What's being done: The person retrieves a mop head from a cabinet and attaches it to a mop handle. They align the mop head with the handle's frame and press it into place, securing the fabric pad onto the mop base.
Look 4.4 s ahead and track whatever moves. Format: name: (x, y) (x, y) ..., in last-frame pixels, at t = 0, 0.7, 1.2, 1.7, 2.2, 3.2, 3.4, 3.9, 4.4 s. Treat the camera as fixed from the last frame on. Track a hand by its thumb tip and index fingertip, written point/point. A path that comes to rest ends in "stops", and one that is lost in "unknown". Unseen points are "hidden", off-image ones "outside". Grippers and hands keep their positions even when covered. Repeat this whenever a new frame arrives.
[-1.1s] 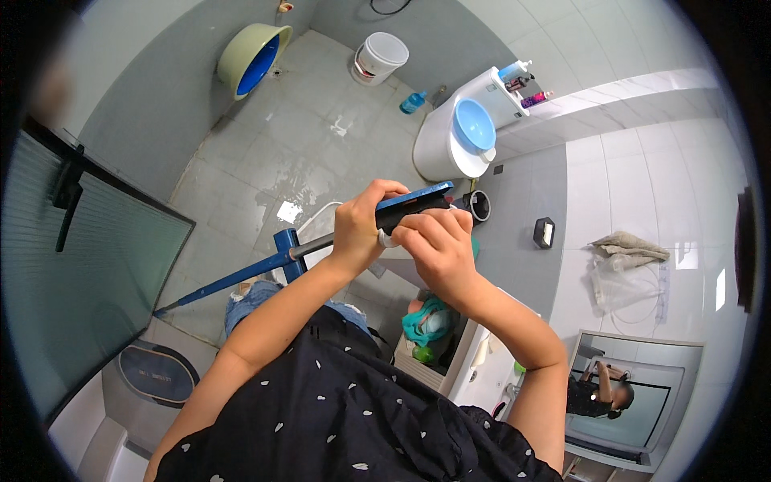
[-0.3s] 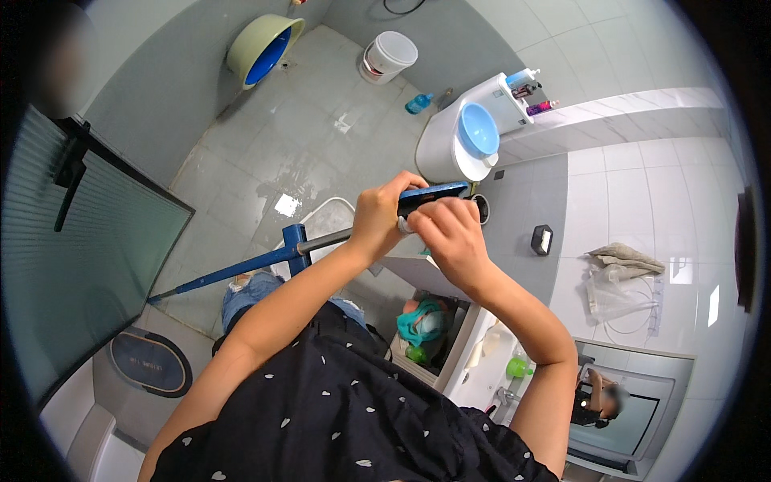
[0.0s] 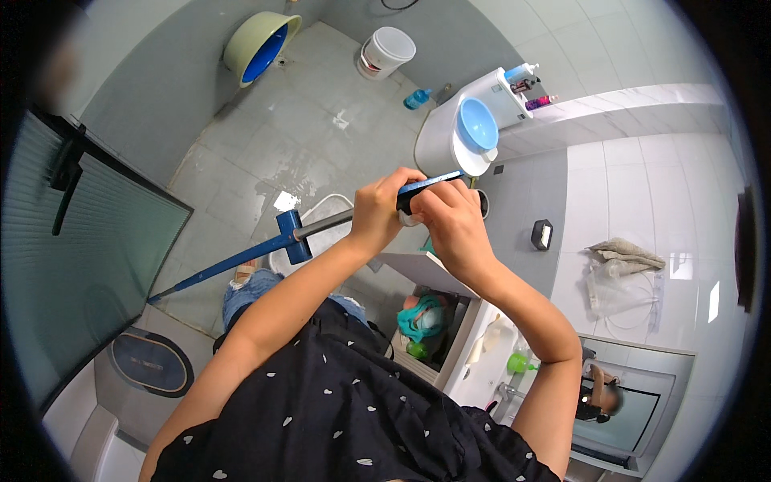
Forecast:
blue flat mop: (412, 193) (417, 195) (414, 192) (415, 195) (419, 198) (433, 211) stops
white fabric mop pad: (407, 219) (408, 221) (425, 209) (422, 211) (422, 219) (450, 242) (451, 233) (450, 238) (444, 250)
left hand: (424, 202)/(419, 180) (428, 204)/(422, 185) (414, 199)/(412, 177) (414, 204)/(411, 181) (402, 228)/(417, 212) (416, 223)/(429, 223) (415, 219)/(429, 219) (417, 225)/(432, 224) (413, 227)/(426, 225)
right hand: (425, 216)/(422, 212) (425, 224)/(425, 217) (428, 240)/(447, 229) (404, 229)/(401, 225) (395, 235)/(398, 215) (429, 258)/(430, 232) (442, 245)/(425, 229) (443, 244)/(428, 229) (436, 256)/(418, 239)

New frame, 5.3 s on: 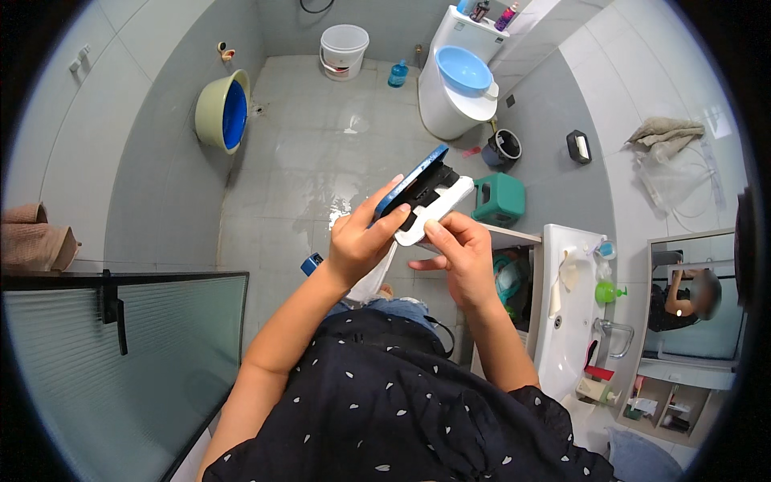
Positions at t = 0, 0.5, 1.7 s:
right hand: (428, 230)/(421, 231) (442, 242)/(433, 230) (433, 229)/(426, 225)

